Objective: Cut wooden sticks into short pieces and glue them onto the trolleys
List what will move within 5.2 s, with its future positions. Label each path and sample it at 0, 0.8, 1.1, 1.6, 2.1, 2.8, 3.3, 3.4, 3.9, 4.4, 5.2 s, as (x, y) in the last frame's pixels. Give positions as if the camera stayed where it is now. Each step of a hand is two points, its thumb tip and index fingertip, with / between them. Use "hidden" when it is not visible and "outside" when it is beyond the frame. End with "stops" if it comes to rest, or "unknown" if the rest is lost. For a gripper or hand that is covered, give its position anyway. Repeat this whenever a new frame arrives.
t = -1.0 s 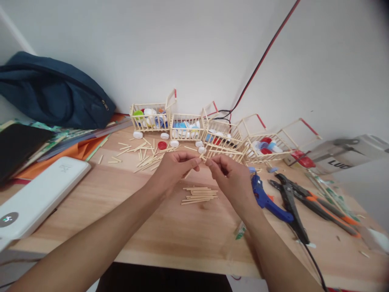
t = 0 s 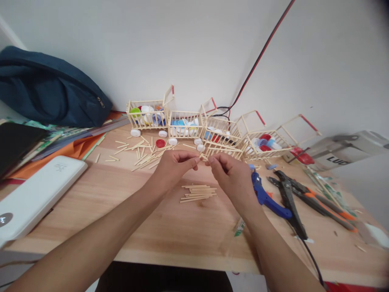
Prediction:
short wooden stick: (198, 157) (198, 158) (197, 157) (197, 159) (198, 160) (195, 158) (189, 162) (192, 161) (197, 158) stops
left hand: (202, 160)/(204, 162) (203, 158)/(203, 164) (202, 158)/(202, 163) (200, 159)/(202, 165) (200, 162)/(202, 167) (201, 157)/(200, 163) (200, 155)/(198, 161) (199, 156)/(198, 159) (201, 159)/(201, 164) (201, 159)/(202, 163) (200, 160)/(200, 169)
right hand: (212, 159)/(208, 166) (212, 155)/(209, 175) (206, 162)/(207, 166) (208, 163)/(205, 169) (207, 164)/(206, 171) (218, 154)/(205, 161) (210, 159)/(208, 163) (206, 162)/(206, 166) (204, 164)/(203, 161) (208, 164)/(206, 169) (209, 165)/(205, 172)

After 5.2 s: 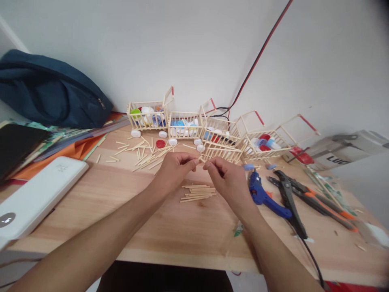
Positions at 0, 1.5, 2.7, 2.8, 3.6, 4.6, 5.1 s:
left hand: (200, 160)/(199, 169) (199, 161)/(198, 170) (197, 163)/(200, 167) (198, 163)/(201, 167) (198, 165)/(200, 166) (198, 162)/(196, 157) (199, 161)/(196, 162)

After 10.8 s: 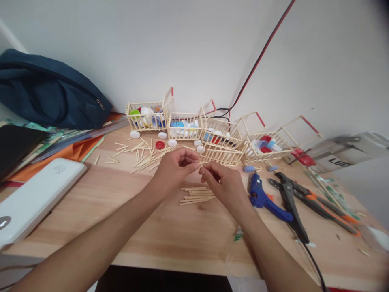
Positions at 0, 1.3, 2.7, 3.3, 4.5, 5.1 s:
short wooden stick: (202, 168) (196, 176) (199, 181) stops
blue hot glue gun: (260, 197) (260, 197) (303, 200) (242, 178) (231, 182) (230, 182)
right hand: (203, 171)/(201, 177) (202, 177)/(202, 177) (289, 205)/(290, 191) (235, 186)/(223, 185) (221, 189)/(222, 199) (219, 190)/(221, 197)

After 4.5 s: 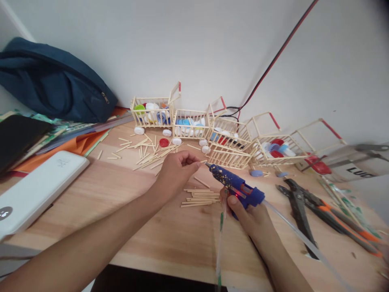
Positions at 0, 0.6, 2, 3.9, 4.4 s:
right hand: (226, 194)/(227, 204) (224, 194)/(225, 202) (224, 193)/(221, 194) stops

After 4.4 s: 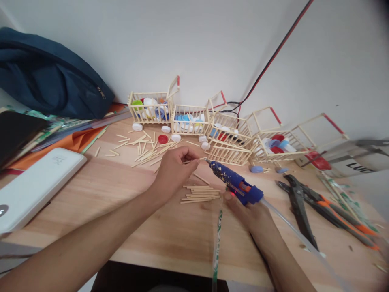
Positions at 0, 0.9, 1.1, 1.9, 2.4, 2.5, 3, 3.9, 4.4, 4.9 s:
short wooden stick: (201, 179) (201, 179) (201, 179) (198, 177) (210, 162) (208, 163) stops
blue hot glue gun: (237, 184) (271, 211) (262, 207) stops
right hand: (225, 189)/(222, 189) (268, 220)/(271, 214) (267, 218)/(266, 209) (204, 180)/(206, 181) (216, 171)/(214, 167) (213, 170)/(211, 170) (210, 167)/(210, 169) stops

